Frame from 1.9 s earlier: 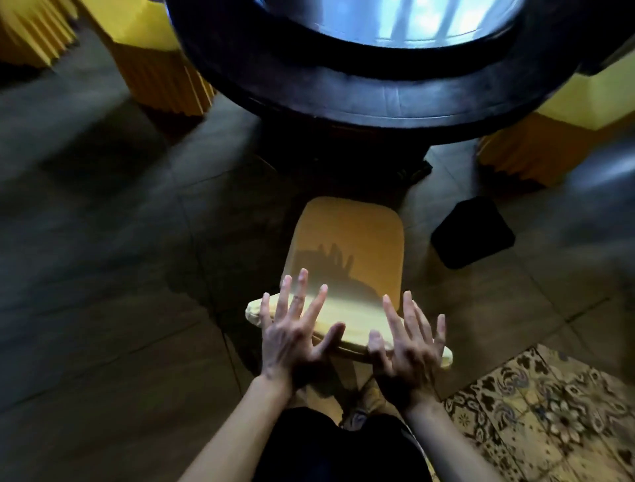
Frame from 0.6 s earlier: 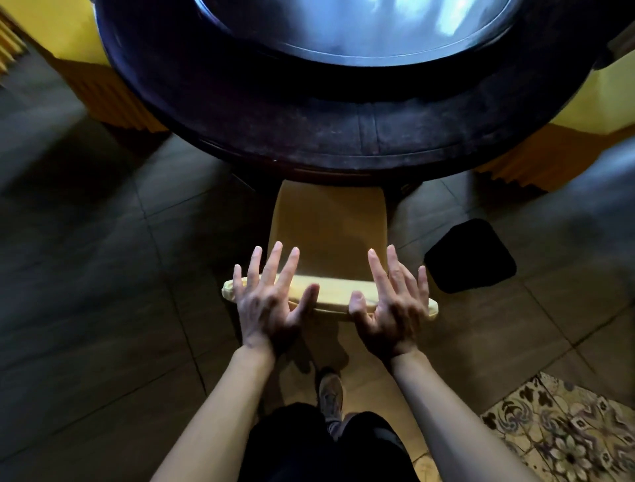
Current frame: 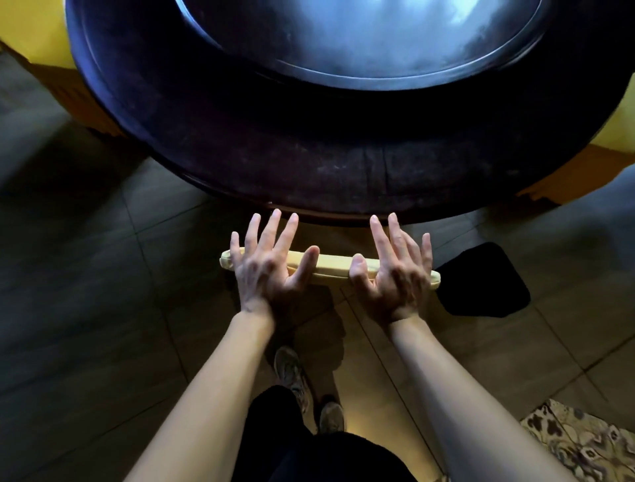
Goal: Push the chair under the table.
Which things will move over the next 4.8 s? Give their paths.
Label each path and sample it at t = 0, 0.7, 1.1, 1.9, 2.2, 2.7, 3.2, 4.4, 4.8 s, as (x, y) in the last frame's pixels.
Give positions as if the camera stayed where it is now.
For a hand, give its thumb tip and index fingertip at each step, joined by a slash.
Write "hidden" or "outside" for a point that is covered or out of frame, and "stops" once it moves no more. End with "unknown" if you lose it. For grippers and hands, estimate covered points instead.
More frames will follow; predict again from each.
pale yellow covered chair: (330, 263) (338, 249) (408, 225) stops
left hand: (313, 244)/(294, 220) (322, 227)/(306, 207) (478, 323)/(445, 253) outside outside outside outside outside outside
right hand: (360, 253)/(377, 218) (371, 237)/(386, 207) (540, 335)/(562, 307) outside outside outside outside outside outside

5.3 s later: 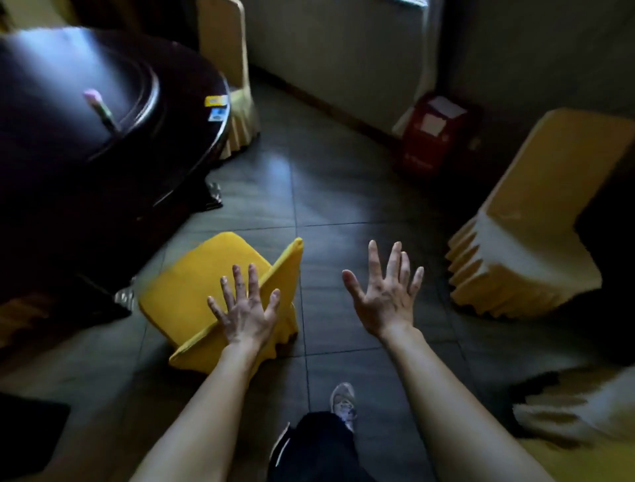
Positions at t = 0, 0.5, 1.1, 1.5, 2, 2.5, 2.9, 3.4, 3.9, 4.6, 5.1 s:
bright yellow covered chair: (223, 303) (223, 303) (231, 298) (217, 279) (200, 250) (204, 239) (214, 260) stops
left hand: (276, 293)/(251, 266) (235, 295)/(203, 292) (227, 285)/(194, 287) (198, 250)/(167, 252) (152, 201)/(132, 209) (149, 178)/(134, 189) (153, 171)/(128, 180) (248, 83)/(229, 89) (290, 53)/(278, 45) (289, 21)/(279, 15) (320, 10)/(311, 5)
right hand: (347, 271)/(374, 241) (284, 259)/(287, 225) (247, 262)/(239, 241) (221, 230)/(214, 211) (177, 187)/(174, 172) (171, 162)/(167, 152) (170, 160)/(165, 150) (266, 78)/(270, 68) (317, 45)/(329, 32) (317, 9)/(331, 7) outside

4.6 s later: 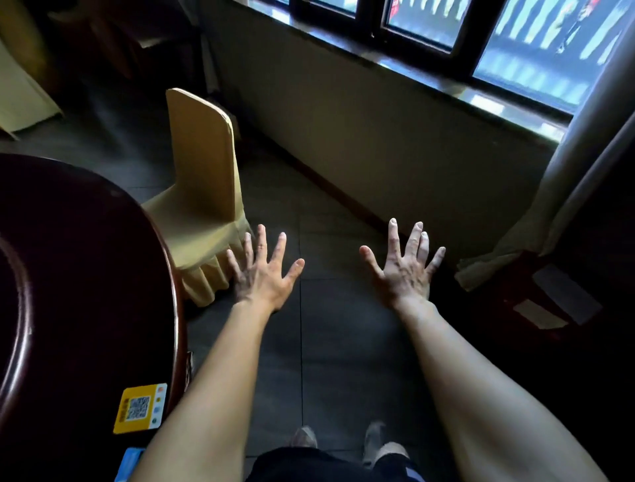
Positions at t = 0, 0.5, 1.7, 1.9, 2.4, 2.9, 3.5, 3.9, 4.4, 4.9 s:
cream covered chair: (201, 199) (201, 199) (201, 199) (201, 199) (201, 199) (201, 199) (201, 199) (201, 199) (197, 198) (183, 211)
left hand: (299, 259)/(280, 231) (365, 188)/(346, 169) (360, 77)/(345, 71) (344, 73)/(328, 68) (306, 56)/(288, 53) (258, 58)/(239, 60) (204, 84)/(189, 96) (206, 100)/(201, 119) (197, 101)/(194, 123) (174, 110)/(171, 133)
right hand: (366, 248)/(395, 221) (421, 172)/(445, 154) (397, 66)/(411, 57) (378, 58)/(390, 48) (327, 41)/(331, 32) (268, 37)/(261, 29) (192, 56)/(172, 51) (185, 83)/(162, 85) (184, 98)/(164, 106) (159, 106)/(142, 115)

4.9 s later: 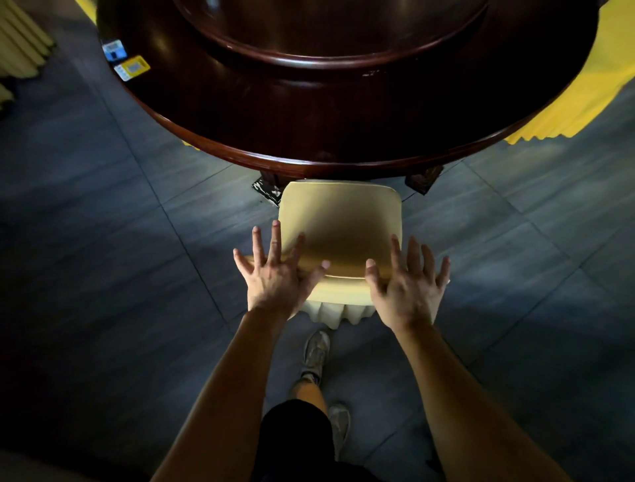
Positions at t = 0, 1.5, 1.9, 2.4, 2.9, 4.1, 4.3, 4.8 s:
cream covered chair: (339, 258) (399, 213) stops
left hand: (324, 260)/(301, 231) (439, 131)/(417, 119) (619, 142)/(596, 115) outside outside outside outside outside
right hand: (372, 259)/(397, 237) (476, 148)/(501, 131) outside outside outside outside outside outside

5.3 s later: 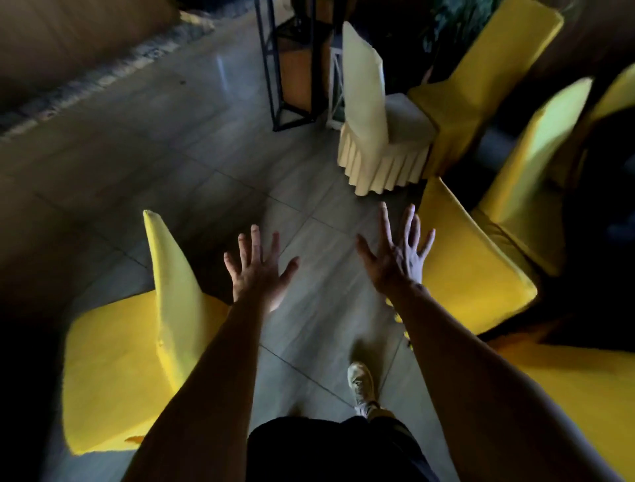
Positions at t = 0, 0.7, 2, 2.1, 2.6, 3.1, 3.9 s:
bright yellow covered chair: (154, 338) (154, 338) (163, 337) (162, 336) (143, 346) (117, 365) (59, 390)
left hand: (297, 258)/(274, 230) (228, 238)/(191, 233) (139, 302)/(133, 323) (136, 305)/(129, 326) (109, 314)/(100, 338) (60, 338)/(61, 360) outside
right hand: (359, 238)/(385, 206) (265, 174)/(267, 143) (134, 251)/(103, 245) (132, 251)/(100, 246) (103, 258)/(69, 254) (61, 277)/(25, 280) outside

